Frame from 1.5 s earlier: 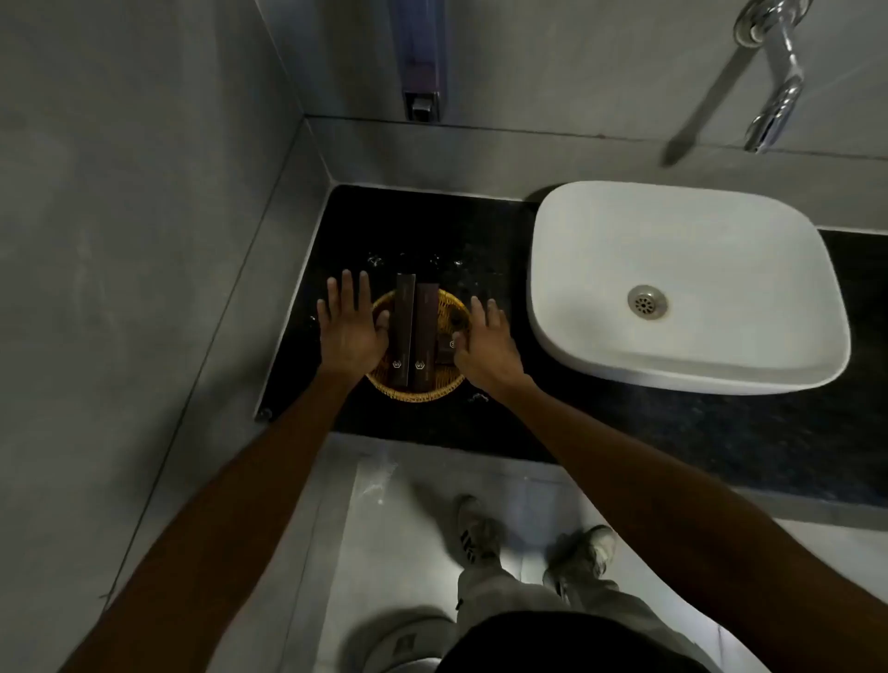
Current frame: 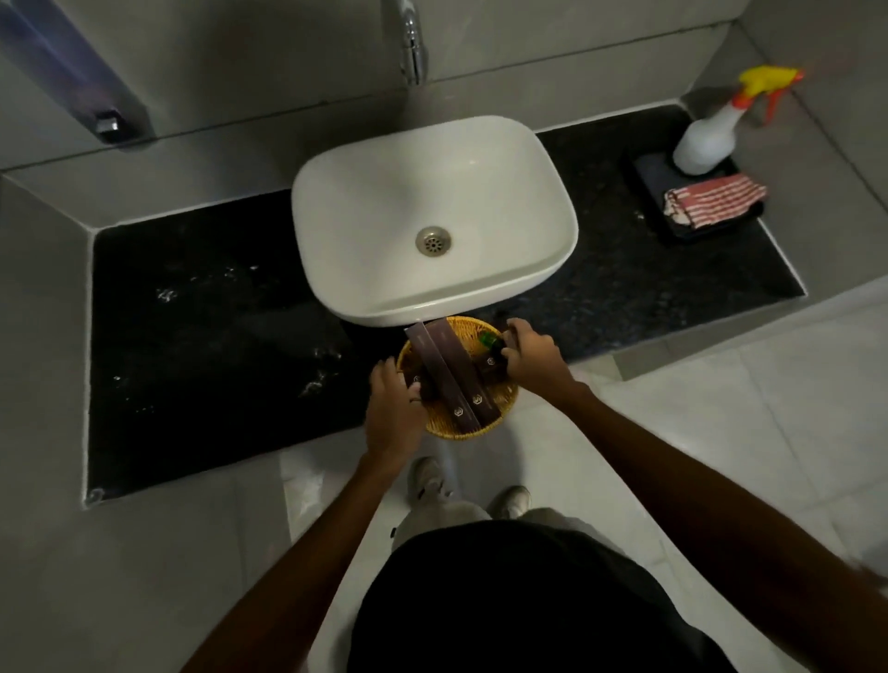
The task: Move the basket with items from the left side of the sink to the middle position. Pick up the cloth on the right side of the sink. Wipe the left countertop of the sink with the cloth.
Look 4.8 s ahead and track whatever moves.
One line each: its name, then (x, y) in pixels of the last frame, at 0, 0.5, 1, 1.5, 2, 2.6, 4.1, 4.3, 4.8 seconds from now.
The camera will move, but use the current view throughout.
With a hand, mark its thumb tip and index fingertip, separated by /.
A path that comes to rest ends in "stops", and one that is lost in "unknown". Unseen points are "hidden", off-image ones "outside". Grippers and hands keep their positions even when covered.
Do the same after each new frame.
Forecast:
red and white checked cloth: (715, 200) (715, 200) (718, 197) (672, 156) (297, 312) (300, 395) (122, 321) (121, 319) (148, 331)
left hand: (417, 388)/(401, 365) (618, 248)/(603, 209) (682, 215)/(668, 195) (646, 136)/(650, 128) (256, 310)/(262, 294) (236, 403)/(228, 378) (237, 392)/(227, 365) (179, 351)/(153, 327) (181, 308)/(124, 310)
right hand: (507, 348)/(514, 323) (666, 242)/(695, 224) (704, 203)/(706, 185) (672, 156)/(675, 142) (327, 292)/(305, 291) (286, 386)/(344, 373) (132, 339)/(108, 314) (209, 302)/(216, 270) (246, 308)/(257, 277)

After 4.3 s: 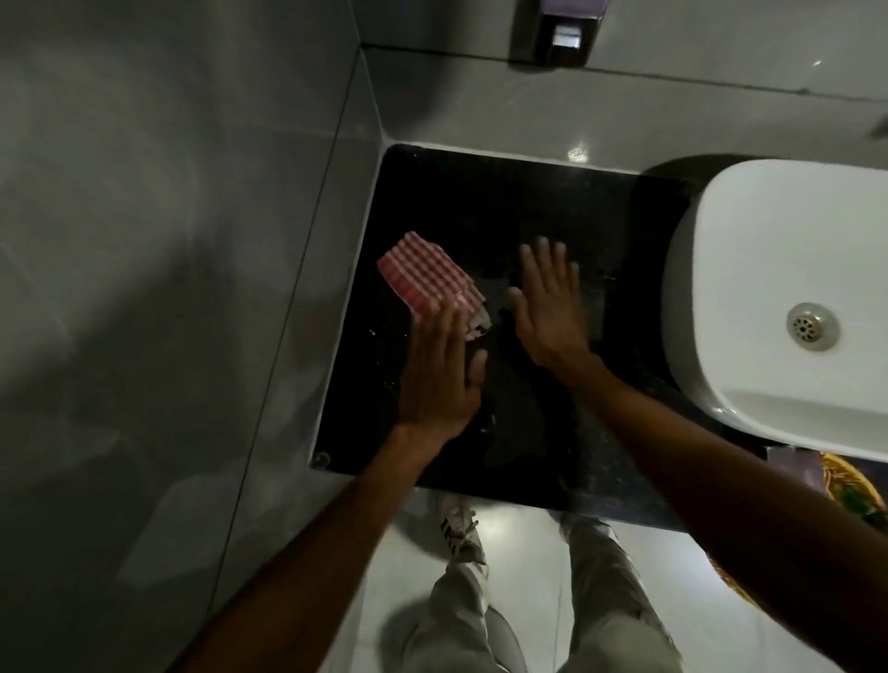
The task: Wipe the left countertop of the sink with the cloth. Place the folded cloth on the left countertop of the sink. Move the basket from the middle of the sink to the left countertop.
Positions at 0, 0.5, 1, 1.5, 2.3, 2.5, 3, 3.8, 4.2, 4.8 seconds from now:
round wicker basket with items: (816, 508) (816, 508) (816, 508) (816, 508) (816, 508) (816, 508) (816, 508) (815, 543) (710, 540) (506, 397)
red and white checked cloth: (431, 283) (428, 296) (397, 391) (387, 442) (527, 444) (516, 362) (506, 262) stops
left hand: (479, 350)/(457, 306) (474, 284)/(405, 256) (426, 367)/(360, 360) (410, 414)/(352, 410) (513, 406)/(548, 410) (474, 298)/(538, 337) (478, 253)/(473, 255) (777, 565)/(743, 487) (630, 514)/(628, 479) (450, 364)/(437, 335)
right hand: (514, 293)/(529, 253) (542, 313)/(565, 278) (543, 313)/(565, 280) (540, 352)/(564, 310) (545, 416)/(533, 418) (551, 349)/(559, 336) (545, 258)/(566, 252) outside (789, 561)/(802, 562) (570, 387)/(589, 379)

